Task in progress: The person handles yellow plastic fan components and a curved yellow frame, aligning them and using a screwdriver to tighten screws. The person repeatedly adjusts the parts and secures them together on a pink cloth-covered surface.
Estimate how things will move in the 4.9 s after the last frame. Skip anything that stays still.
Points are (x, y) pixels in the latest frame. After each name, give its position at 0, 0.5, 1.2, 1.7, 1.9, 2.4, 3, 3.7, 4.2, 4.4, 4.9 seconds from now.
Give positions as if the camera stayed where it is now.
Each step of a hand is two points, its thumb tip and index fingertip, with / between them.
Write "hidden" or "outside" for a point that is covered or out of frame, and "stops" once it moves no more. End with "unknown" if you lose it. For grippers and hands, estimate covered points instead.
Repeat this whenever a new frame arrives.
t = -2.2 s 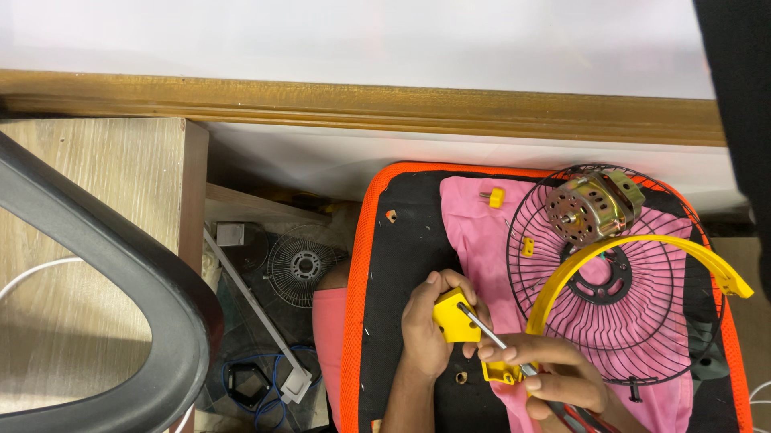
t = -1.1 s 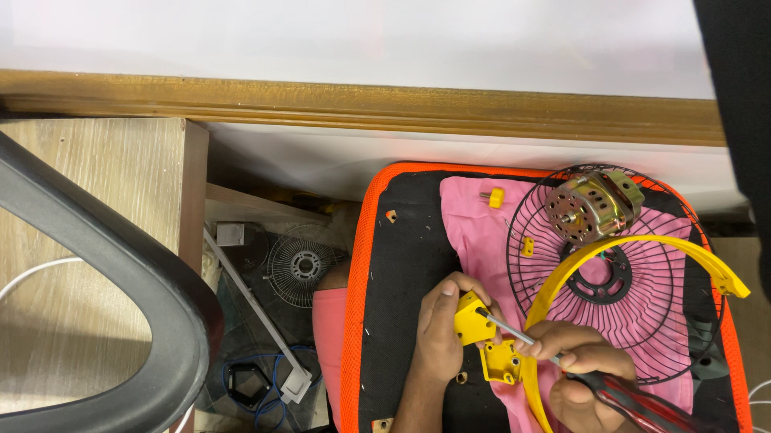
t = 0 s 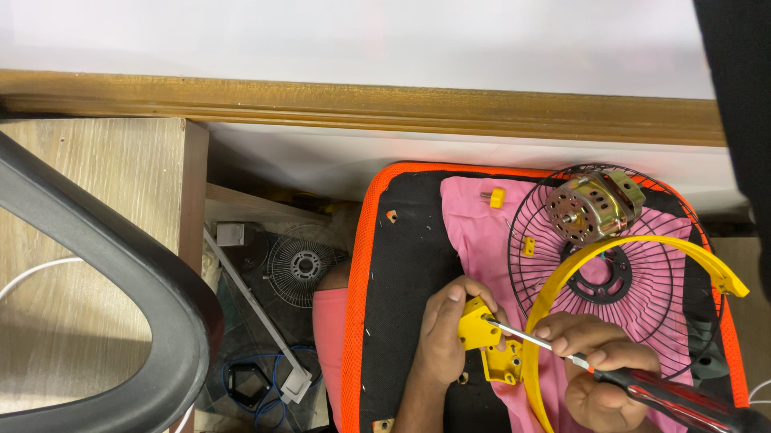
red and black screwdriver: (606, 373) (577, 381) (568, 389) (569, 381) (567, 380) (643, 367) (626, 314) (650, 300) (655, 290) (660, 293) (681, 295)
small yellow plastic cover: (478, 325) (480, 323) (484, 321) (480, 320) (478, 319) (476, 316) (475, 320) (480, 314) (493, 313) hidden hidden
curved yellow plastic frame: (565, 269) (565, 269) (565, 269) (565, 269) (565, 269) (565, 269) (577, 274) stops
left hand: (453, 287)/(491, 306) (457, 288)/(492, 306) (463, 287)/(499, 307) (454, 284)/(492, 304) (453, 283)/(491, 303) (455, 287)/(479, 292) (436, 282)/(482, 294) (504, 310)/(492, 294) (511, 308)/(504, 295) (530, 308)/(527, 294) (546, 298)/(532, 290)
right hand: (615, 399)/(596, 359) (576, 405)/(577, 370) (560, 400)/(570, 375) (562, 396)/(564, 369) (556, 397)/(559, 367) (628, 383)/(609, 348) (596, 325)/(583, 310) (672, 311)/(618, 310) (669, 286)/(633, 298) (674, 291)/(632, 302) (721, 293)/(668, 302)

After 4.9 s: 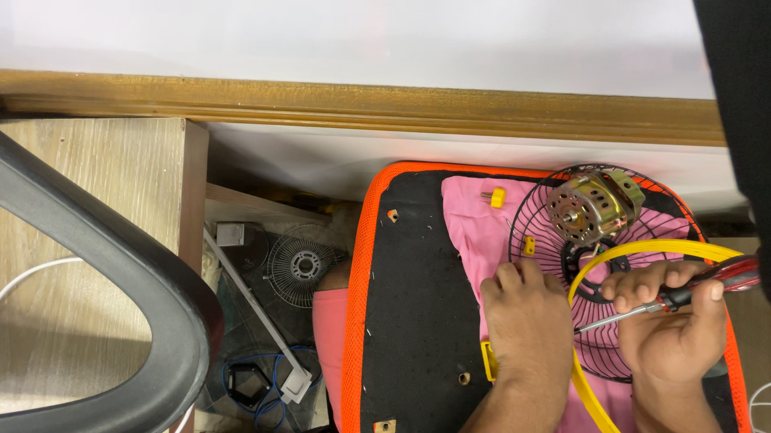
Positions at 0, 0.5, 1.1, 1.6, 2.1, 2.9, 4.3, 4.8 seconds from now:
red and black screwdriver: (681, 295) (684, 288) (668, 271) (613, 276) (584, 291) (606, 289) (583, 290) (570, 301)
small yellow plastic cover: hidden hidden hidden (496, 289) (494, 300) (494, 300) (504, 292) (508, 308)
curved yellow plastic frame: (582, 277) (586, 275) (596, 290) (578, 281) (559, 291) (572, 289) (556, 297) (548, 304)
left hand: (546, 297)/(532, 289) (545, 287)/(531, 283) (543, 280)/(529, 275) (519, 280)/(511, 275) (469, 276)/(463, 275) (485, 329)/(466, 279) (517, 300)/(494, 273) (515, 307)/(499, 313)
right hand: (721, 293)/(668, 302) (726, 287)/(673, 294) (679, 255)/(649, 278) (593, 281)/(575, 275) (559, 303)/(545, 299) (581, 299)/(576, 276) (550, 303)/(556, 306) (544, 314)/(542, 290)

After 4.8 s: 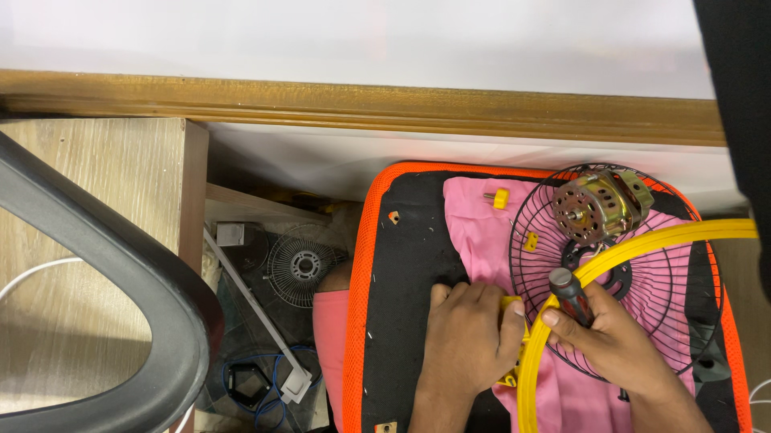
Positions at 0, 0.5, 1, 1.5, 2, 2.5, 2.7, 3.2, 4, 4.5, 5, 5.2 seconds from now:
red and black screwdriver: (573, 301) (576, 300) (584, 303) (590, 305) (588, 307) (599, 325) (594, 309) (595, 297) (595, 304) (605, 319) (629, 329) (633, 336)
small yellow plastic cover: (512, 308) (522, 327) (542, 339) (539, 341) (537, 345) (544, 359) (536, 340) (547, 338) (551, 345) (560, 351) hidden hidden
curved yellow plastic frame: (552, 304) (556, 286) (560, 289) (563, 291) (559, 295) (568, 305) (564, 296) (565, 291) (565, 290) (561, 285) (581, 295) (587, 298)
left hand: (518, 306)/(503, 313) (542, 321)/(512, 321) (562, 339)/(536, 321) (572, 362)/(546, 329) (572, 372)/(544, 333) (580, 393)/(522, 342) (572, 364)/(514, 330) (570, 338)/(535, 316) (565, 337)/(536, 331) (580, 350)/(539, 348) (598, 367)/(546, 358) (603, 373)/(548, 361)
right hand: (547, 314)/(545, 290) (552, 317)/(548, 310) (564, 321)/(564, 321) (566, 323)/(557, 311) (567, 327)/(561, 318) (576, 342)/(563, 334) (569, 324)/(563, 317) (572, 310)/(561, 299) (571, 319)/(565, 315) (567, 325)/(564, 318) (582, 334)/(582, 313) (585, 339)/(592, 315)

